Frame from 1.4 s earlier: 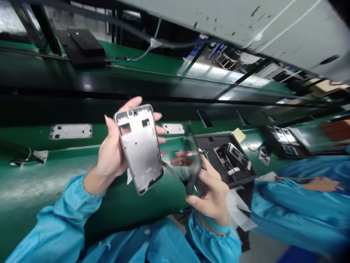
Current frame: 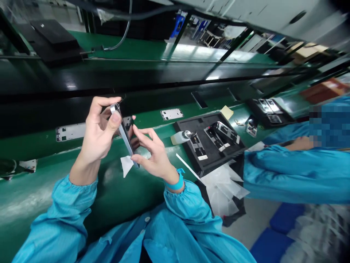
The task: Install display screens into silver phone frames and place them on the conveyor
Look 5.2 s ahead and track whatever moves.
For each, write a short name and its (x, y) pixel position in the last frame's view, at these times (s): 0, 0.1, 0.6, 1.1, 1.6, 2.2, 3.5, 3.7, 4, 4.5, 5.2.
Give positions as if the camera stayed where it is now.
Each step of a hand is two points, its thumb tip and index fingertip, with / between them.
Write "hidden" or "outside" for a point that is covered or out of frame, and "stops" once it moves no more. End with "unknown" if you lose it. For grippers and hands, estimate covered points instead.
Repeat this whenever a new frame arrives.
silver phone frame: (123, 136) (124, 136) (141, 160) (120, 154) (108, 167) (107, 148) (156, 162) (171, 161) (183, 108) (186, 102) (191, 102)
black display screen: (129, 133) (128, 131) (141, 160) (120, 154) (108, 167) (107, 148) (156, 162) (171, 161) (183, 108) (186, 102) (191, 102)
silver phone frame: (172, 114) (172, 114) (172, 114) (172, 114) (172, 114) (172, 114) (172, 114) (172, 114) (172, 114) (172, 114) (251, 81)
black display screen: (198, 146) (198, 146) (198, 146) (198, 146) (198, 146) (198, 146) (198, 146) (198, 146) (198, 146) (195, 141) (205, 139)
right hand: (129, 159)/(130, 124) (125, 160)/(127, 128) (164, 127)/(149, 151) (144, 172)/(140, 177) (136, 199)/(136, 204) (121, 185)/(132, 197) (176, 135)/(157, 145) (185, 136)/(170, 150) (231, 136)/(208, 128) (191, 147)/(201, 143) (201, 143)/(210, 141)

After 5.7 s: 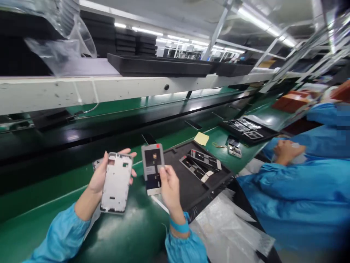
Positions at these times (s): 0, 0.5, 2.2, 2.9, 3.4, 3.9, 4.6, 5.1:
silver phone frame: (116, 183) (109, 191) (64, 209) (57, 189) (66, 191) (62, 195) (61, 222) (49, 199)
black display screen: (154, 169) (93, 170) (79, 192) (62, 210) (53, 195) (48, 191) (30, 230) (35, 204)
left hand: (109, 149)/(130, 149) (93, 200)/(106, 170) outside/(47, 161) outside/(32, 156) (36, 178)/(47, 168) (45, 174)/(55, 165) (43, 188)/(82, 186) (11, 168)/(46, 166)
right hand: (161, 166)/(157, 172) (105, 169)/(109, 160) (93, 229)/(95, 188) (82, 238)/(80, 199) (57, 226)/(79, 180) (54, 220)/(72, 178) (79, 185)/(90, 208) (72, 227)/(80, 245)

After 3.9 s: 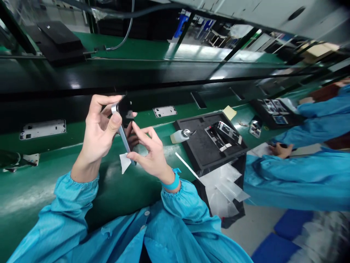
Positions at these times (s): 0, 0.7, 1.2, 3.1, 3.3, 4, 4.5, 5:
silver phone frame: (124, 136) (175, 163) (128, 138) (182, 99) stops
black display screen: (129, 128) (175, 163) (128, 138) (182, 99) stops
silver phone frame: (165, 111) (165, 111) (165, 111) (165, 111) (165, 111) (228, 83) (169, 109) (168, 156)
black display screen: (217, 138) (217, 138) (217, 138) (216, 129) (215, 130) (217, 129) (229, 134) (176, 129)
left hand: (123, 108)/(118, 102) (138, 121)/(158, 130) (81, 91)/(112, 100) unknown
right hand: (123, 156)/(128, 122) (169, 126)/(158, 151) (146, 163)/(139, 176) (208, 134)/(217, 135) (209, 135)/(216, 135) (208, 132)/(217, 134) (221, 125)/(231, 136) (184, 126)/(178, 124)

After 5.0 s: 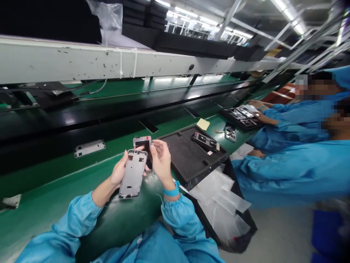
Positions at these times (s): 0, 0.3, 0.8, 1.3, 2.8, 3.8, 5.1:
silver phone frame: (133, 174) (137, 159) (113, 155) (118, 176) (105, 158) hidden (98, 161)
black display screen: (143, 150) (131, 145) (83, 132) hidden (119, 169) (92, 150) (88, 161)
left hand: (128, 149)/(145, 148) (132, 166)/(139, 146) (81, 134)/(108, 127) (77, 141)/(114, 132) (59, 134)/(78, 122) unknown
right hand: (149, 146)/(148, 145) (142, 140)/(141, 137) (134, 156)/(138, 161) unknown

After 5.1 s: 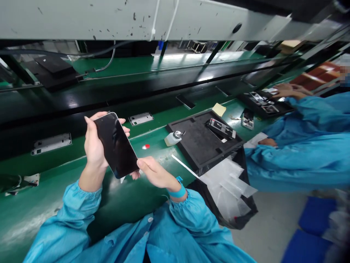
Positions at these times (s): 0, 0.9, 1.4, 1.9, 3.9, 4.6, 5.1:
silver phone frame: (116, 145) (123, 137) (140, 121) (152, 110) stops
black display screen: (116, 145) (123, 137) (140, 121) (152, 110) stops
silver phone frame: (141, 119) (141, 119) (141, 119) (141, 119) hidden (139, 160) (147, 160)
black display screen: (222, 128) (222, 128) (222, 128) hidden (188, 138) (206, 132) (148, 124)
black display screen: (216, 132) (216, 132) hidden hidden (192, 151) (189, 143) (189, 143)
left hand: (85, 112)/(107, 115) (77, 114)/(97, 112) (114, 99)/(127, 111) (120, 98)/(119, 99) unknown
right hand: (137, 159)/(136, 176) (117, 166)/(122, 178) (207, 125)/(205, 132) unknown

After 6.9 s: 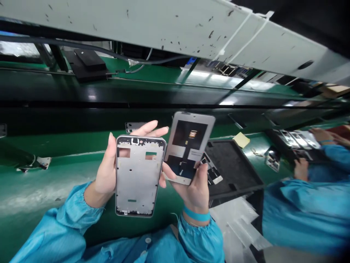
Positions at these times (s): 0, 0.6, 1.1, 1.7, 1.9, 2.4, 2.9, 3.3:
silver phone frame: (138, 176) (133, 154) (130, 148) (135, 152) (143, 159) (140, 157) (141, 163) (140, 159)
black display screen: (188, 148) (174, 158) (160, 167) (160, 163) (152, 152) (147, 157) (143, 158) (144, 152)
left hand: (116, 126)/(156, 119) (101, 115)/(133, 106) (100, 111)/(125, 107) (124, 133)/(130, 120) (135, 146)/(139, 127) (134, 135)/(139, 127) (142, 142)/(145, 131) (146, 140)/(142, 128)
right hand: (201, 160)/(162, 154) (168, 198)/(169, 161) (161, 197)/(161, 165) (160, 197)/(159, 157) (150, 193)/(153, 151) (145, 192)/(146, 150) (136, 187)/(145, 147) (136, 182)/(141, 144)

